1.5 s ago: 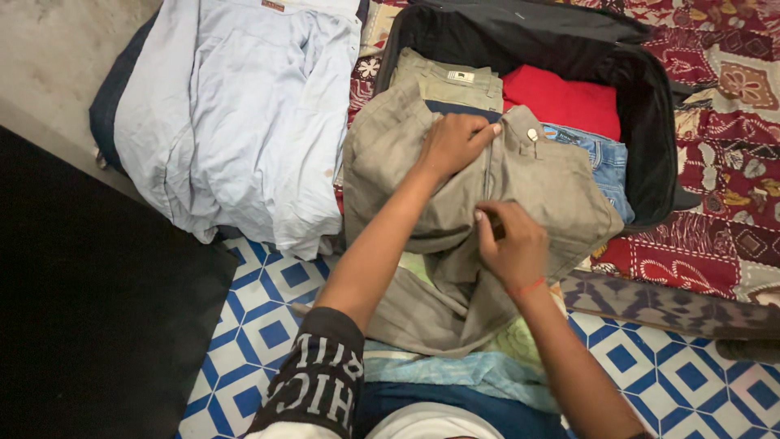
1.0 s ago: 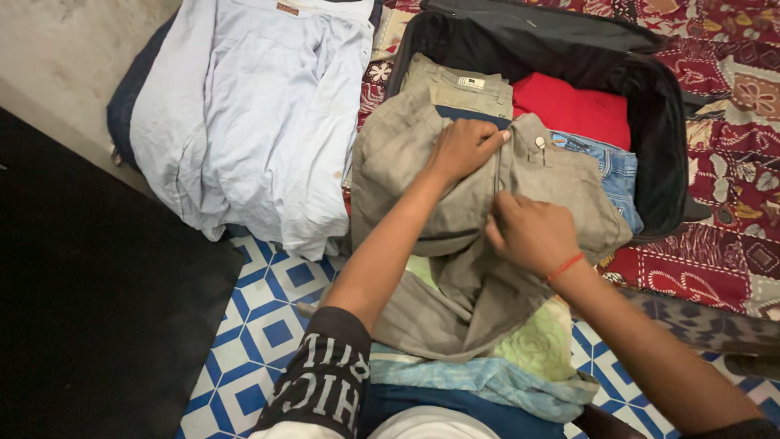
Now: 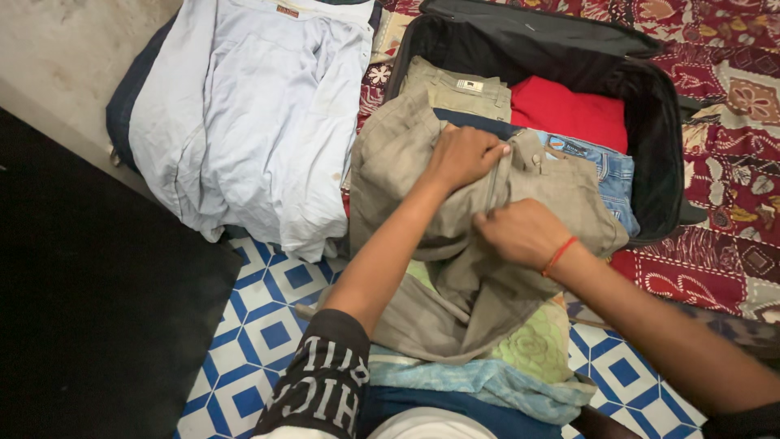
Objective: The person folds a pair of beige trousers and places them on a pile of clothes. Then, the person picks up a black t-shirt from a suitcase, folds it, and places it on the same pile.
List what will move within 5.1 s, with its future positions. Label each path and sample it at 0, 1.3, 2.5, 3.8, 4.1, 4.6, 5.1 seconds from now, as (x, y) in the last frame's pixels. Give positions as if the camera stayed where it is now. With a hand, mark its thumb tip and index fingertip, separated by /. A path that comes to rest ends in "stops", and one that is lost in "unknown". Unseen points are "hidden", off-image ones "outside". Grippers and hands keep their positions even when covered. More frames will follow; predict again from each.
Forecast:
left hand: (509, 149)/(496, 153) (499, 143)/(498, 152) (440, 154)/(437, 150) (435, 142)/(444, 128) (433, 144)/(444, 130) stops
right hand: (490, 229)/(493, 223) (513, 140)/(521, 132) (512, 169)/(520, 161) (542, 167)/(540, 156) (542, 167)/(540, 156) (533, 168)/(533, 158) (559, 168)/(570, 154)

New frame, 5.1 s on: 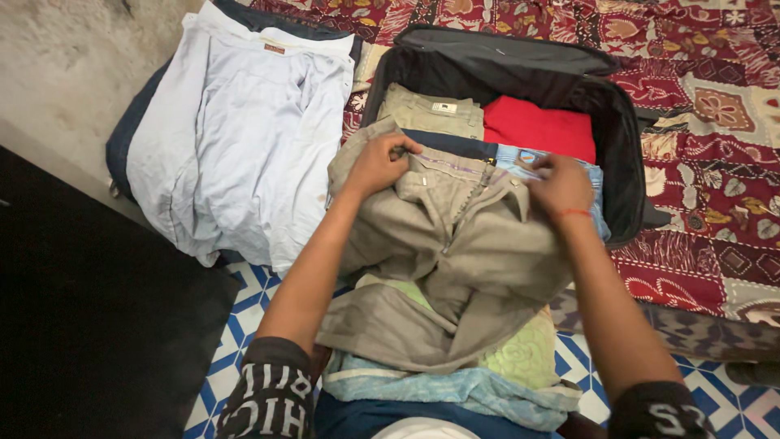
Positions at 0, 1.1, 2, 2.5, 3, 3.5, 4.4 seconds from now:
beige trousers: (448, 250) (448, 249) (443, 240) (435, 247) (379, 250) (332, 255) (112, 180)
left hand: (403, 162)/(416, 151) (368, 139)/(367, 116) (342, 152)/(344, 140) (348, 170)/(351, 161) (208, 203)/(214, 176) (179, 213)/(188, 199) outside
right hand: (529, 180)/(539, 166) (538, 199)/(563, 166) (562, 211)/(568, 201) (539, 232)/(540, 222) (516, 231)/(509, 204) (418, 186)/(419, 178) (303, 118)/(308, 116)

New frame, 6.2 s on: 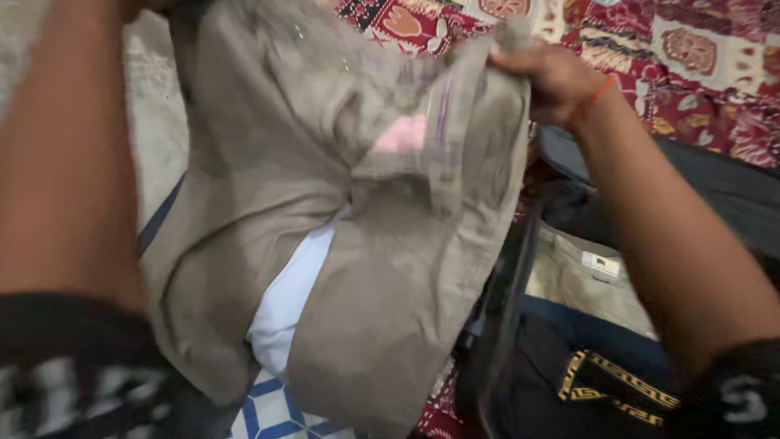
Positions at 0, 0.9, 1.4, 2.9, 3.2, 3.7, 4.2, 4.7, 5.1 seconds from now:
beige trousers: (347, 195) (309, 212) (308, 200) (327, 197) (317, 193) (324, 191) (332, 212) (327, 217) (325, 218)
left hand: (219, 24)/outside (386, 158)/(371, 120) (389, 154)/(368, 113) (364, 329)/(348, 295) (303, 317)/(271, 295) (325, 385)/(323, 375) outside/(304, 417) outside outside
right hand: (492, 52)/(476, 55) (450, 132)/(459, 146) (468, 140)/(484, 130) (399, 395)/(407, 364) (370, 388)/(382, 368) (373, 399)/(378, 396) outside/(356, 430) (361, 436)/(355, 415) (362, 429)/(359, 425)

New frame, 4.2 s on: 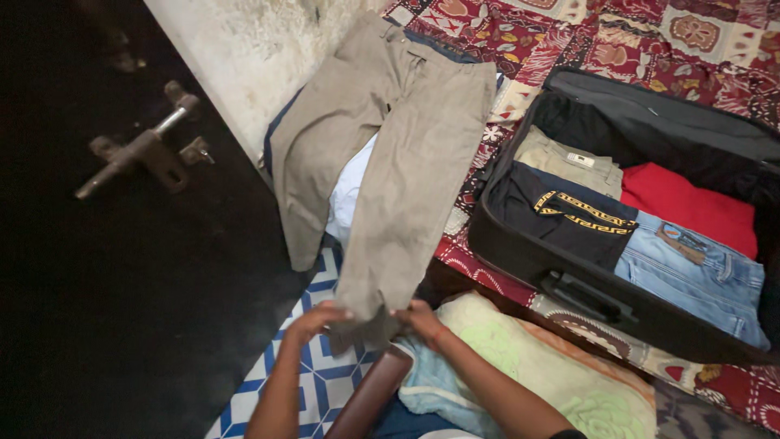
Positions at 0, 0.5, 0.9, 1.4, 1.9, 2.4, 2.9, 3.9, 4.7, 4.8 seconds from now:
beige trousers: (384, 146) (379, 151) (376, 152) (379, 145) (381, 145) (379, 143) (373, 141) (379, 135) (372, 141) (373, 133)
left hand: (347, 317)/(347, 310) (332, 348)/(334, 340) (320, 353)/(319, 348) (314, 260)/(307, 262) (321, 183)/(315, 180) (330, 215)/(318, 200) (328, 222)/(325, 221) (305, 207)/(288, 200) (282, 270)/(266, 266) (296, 249)/(273, 238)
right hand: (393, 313)/(388, 308) (391, 320)/(386, 308) (392, 320)/(389, 319) (409, 308)/(406, 301) (410, 305)/(406, 300) (411, 304)/(406, 300) (411, 305)/(405, 300) (411, 294)/(419, 287) (402, 296)/(409, 287) (402, 294)/(406, 293)

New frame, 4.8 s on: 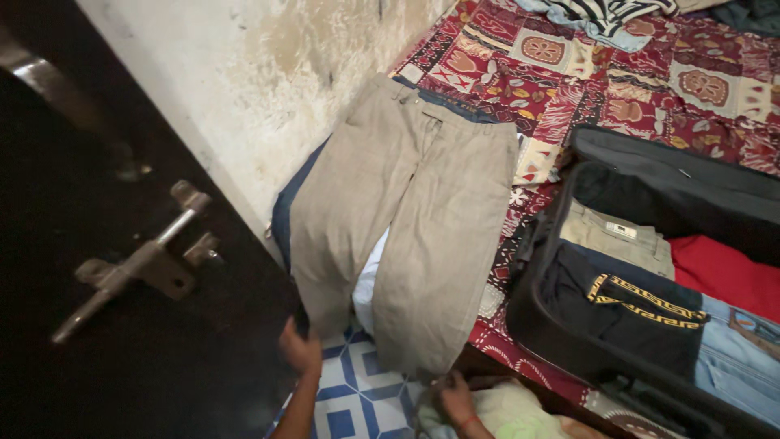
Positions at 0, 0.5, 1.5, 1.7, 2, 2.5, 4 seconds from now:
black t-shirt with gold-patterned collar: (628, 307) (628, 307) (628, 307) (626, 321) (621, 322) (601, 306) (622, 306)
left hand: (314, 324)/(288, 312) (346, 287)/(328, 280) (565, 320)/(585, 321) (566, 324)/(588, 325) (564, 326)/(587, 320) (688, 393)/(644, 334) (646, 298)/(644, 294)
right hand: (434, 371)/(437, 367) (434, 364)/(438, 358) (685, 364)/(682, 349) (686, 369)/(689, 342) (683, 367)/(700, 342) (686, 341)/(689, 313) (656, 303)/(650, 292)

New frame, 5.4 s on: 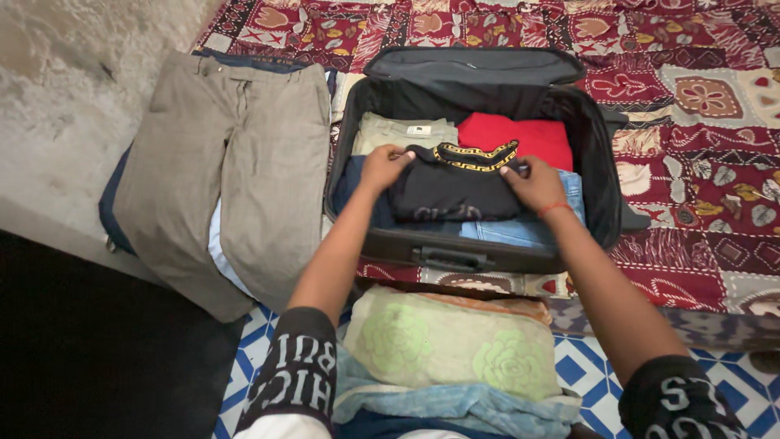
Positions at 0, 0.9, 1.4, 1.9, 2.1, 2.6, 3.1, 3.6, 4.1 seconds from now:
black t-shirt with gold-patterned collar: (457, 185) (456, 189) (478, 154) (473, 202) (473, 207) (475, 199) (457, 210) (433, 218) (442, 217)
left hand: (412, 156)/(403, 153) (424, 179)/(421, 168) (435, 124)/(444, 127) (451, 226)/(446, 207) (429, 193)/(429, 186) (451, 161)/(469, 174) (440, 198)/(459, 156) (424, 186)/(420, 149) (393, 230)/(391, 191)
right hand: (505, 173)/(518, 164) (500, 173)/(508, 165) (547, 138)/(514, 139) (503, 176)/(487, 175) (503, 178)/(484, 177) (516, 179)/(493, 173) (514, 183)/(544, 156) (484, 204)/(489, 193) (498, 201)/(501, 192)

